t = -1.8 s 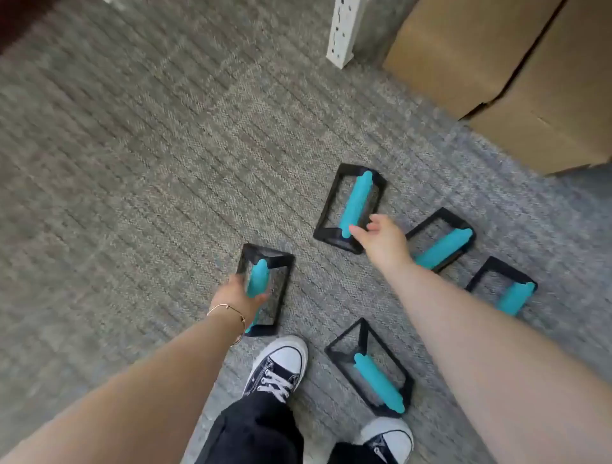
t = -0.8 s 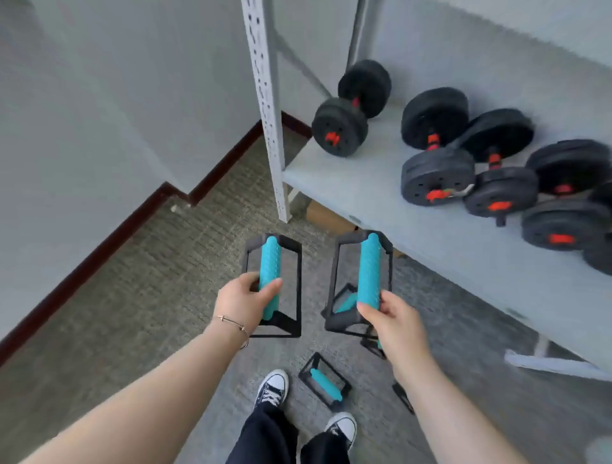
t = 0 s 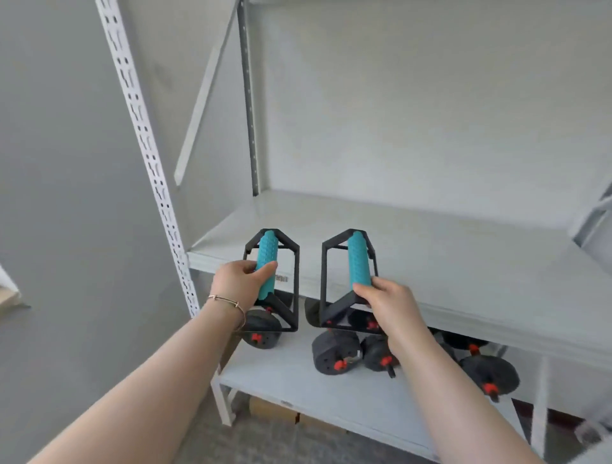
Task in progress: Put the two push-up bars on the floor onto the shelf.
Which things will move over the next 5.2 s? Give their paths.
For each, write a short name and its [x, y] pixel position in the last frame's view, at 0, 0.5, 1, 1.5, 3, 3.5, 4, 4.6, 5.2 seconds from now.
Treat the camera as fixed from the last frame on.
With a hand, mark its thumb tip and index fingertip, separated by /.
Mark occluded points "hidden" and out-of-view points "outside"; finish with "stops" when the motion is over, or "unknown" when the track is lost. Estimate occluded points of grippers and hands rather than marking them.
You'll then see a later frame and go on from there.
black push-up bar with teal grip: [271, 277] [252, 212] [258, 214] [259, 213] hidden hidden hidden [258, 214] [258, 214]
black push-up bar with teal grip: [352, 277] [301, 211] [294, 214] [297, 218] hidden hidden hidden [302, 221] [302, 221]
black push-up bar with teal grip: outside outside outside outside outside outside outside [384, 399] [361, 248]
black push-up bar with teal grip: outside outside outside outside outside outside outside [459, 417] [429, 261]
left hand: [277, 259]/[271, 271] [256, 197]/[247, 213] [262, 201]/[256, 211] [262, 205]/[253, 201] outside outside outside [391, 408]/[374, 403] [365, 246]/[357, 258]
right hand: [354, 284]/[353, 287] [298, 211]/[300, 219] [294, 214]/[294, 215] [296, 216]/[310, 218] outside outside outside [464, 429]/[467, 433] [438, 264]/[439, 273]

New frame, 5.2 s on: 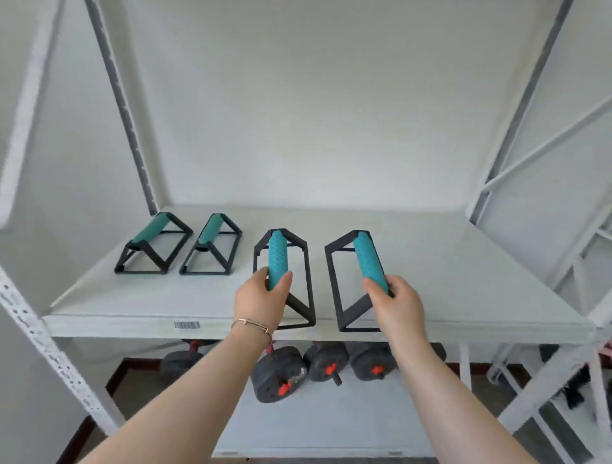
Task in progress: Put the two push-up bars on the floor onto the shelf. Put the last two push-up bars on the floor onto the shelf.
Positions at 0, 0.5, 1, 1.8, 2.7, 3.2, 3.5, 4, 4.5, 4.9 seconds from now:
black push-up bar with teal grip: [282, 276] [275, 247] [275, 246] [266, 240] stops
black push-up bar with teal grip: [360, 277] [320, 244] stops
left hand: [287, 271]/[281, 286] [276, 232]/[271, 244] [274, 231]/[264, 230] [373, 440]/[354, 392] outside outside outside outside outside outside
right hand: [369, 279]/[372, 289] [322, 239]/[325, 248] [321, 238]/[336, 236] [414, 431]/[437, 400] outside outside outside outside outside outside

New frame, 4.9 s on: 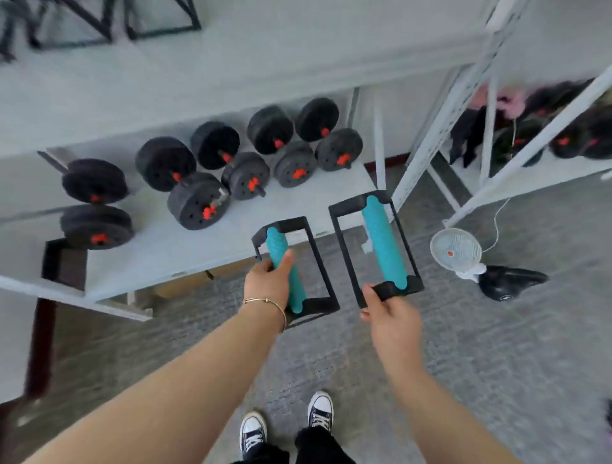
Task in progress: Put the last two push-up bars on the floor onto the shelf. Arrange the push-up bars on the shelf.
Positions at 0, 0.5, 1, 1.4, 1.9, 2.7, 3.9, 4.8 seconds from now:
black push-up bar with teal grip: [5, 34] [5, 34] [5, 34] [5, 34] [5, 34] [5, 34] outside outside
black push-up bar with teal grip: [293, 271] [288, 112] outside outside [268, 3] outside stops
black push-up bar with teal grip: [378, 248] [430, 72] outside outside outside outside stops
left hand: [292, 249]/[290, 266] [296, 30]/[289, 84] outside outside outside outside outside outside
right hand: [365, 290]/[362, 309] [424, 125]/[425, 167] outside/[358, 21] outside outside outside outside outside

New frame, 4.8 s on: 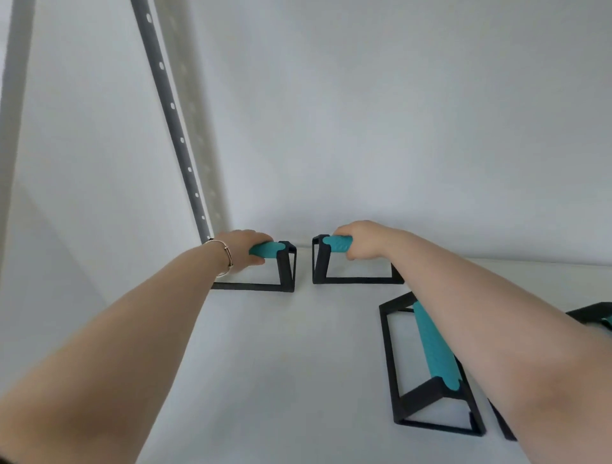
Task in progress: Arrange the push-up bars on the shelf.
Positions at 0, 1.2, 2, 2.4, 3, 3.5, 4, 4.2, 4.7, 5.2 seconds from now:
black push-up bar with teal grip: [432, 359] [432, 359] [432, 359] [432, 359] [432, 359] [432, 359] [431, 356] [434, 358] [349, 364] [243, 332]
black push-up bar with teal grip: [507, 421] [507, 421] [507, 421] [507, 421] [507, 421] [507, 421] [525, 368] [529, 368] [501, 348] [385, 330]
left hand: [262, 257]/[271, 244] [285, 246]/[281, 238] [285, 246]/[283, 238] [286, 246]/[282, 239] [284, 247]/[273, 221] [354, 281]/[325, 259] [465, 325]/[409, 320] [462, 336]/[427, 330] [370, 351]/[353, 331] [251, 323]/[263, 300]
right hand: [353, 254]/[334, 242] [332, 249]/[332, 241] [332, 250]/[333, 241] [332, 249]/[333, 244] [335, 251]/[353, 236] [426, 273]/[450, 248] [492, 320]/[525, 323] [489, 334]/[512, 328] [490, 338]/[473, 313] [381, 316]/[358, 309]

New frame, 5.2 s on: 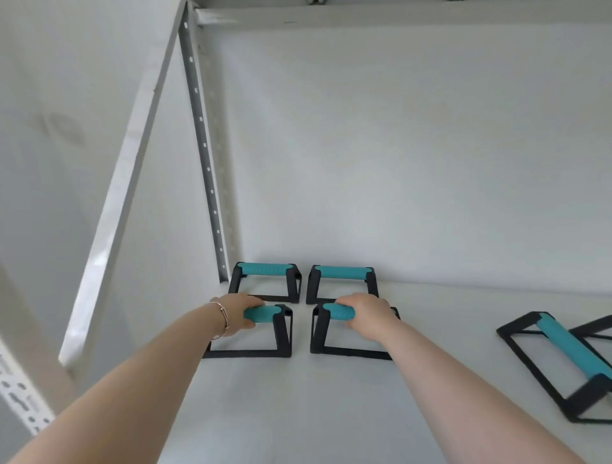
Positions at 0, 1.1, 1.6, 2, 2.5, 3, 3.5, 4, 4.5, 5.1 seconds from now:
black push-up bar with teal grip: [248, 327] [250, 318] [252, 318] [254, 317] stops
black push-up bar with teal grip: [356, 327] [343, 321] stops
left hand: [254, 321]/[264, 306] [275, 310]/[272, 297] [276, 308]/[273, 296] stops
right hand: [353, 318]/[336, 313] [318, 302]/[324, 300] stops

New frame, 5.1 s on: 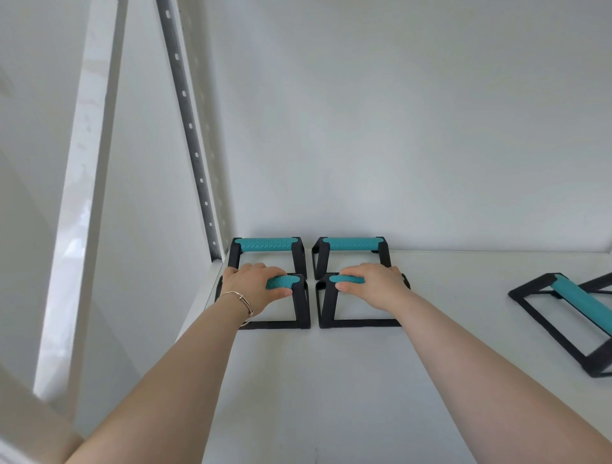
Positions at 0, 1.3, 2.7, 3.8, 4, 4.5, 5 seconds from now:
black push-up bar with teal grip: [573, 318] [573, 318] [573, 318] [556, 321] [534, 320] [416, 348] [250, 365]
black push-up bar with teal grip: [599, 285] [599, 285] [599, 285] outside outside outside [426, 408]
left hand: [290, 283]/[284, 272] [281, 242]/[280, 237] [348, 234]/[333, 206] [610, 307]/[560, 292] [597, 311]/[548, 288] [478, 346]/[453, 324] [282, 362]/[286, 336]
right hand: [337, 279]/[340, 274] [342, 238]/[342, 237] [409, 241]/[420, 220] outside outside [549, 326]/[542, 311] [384, 365]/[370, 336]

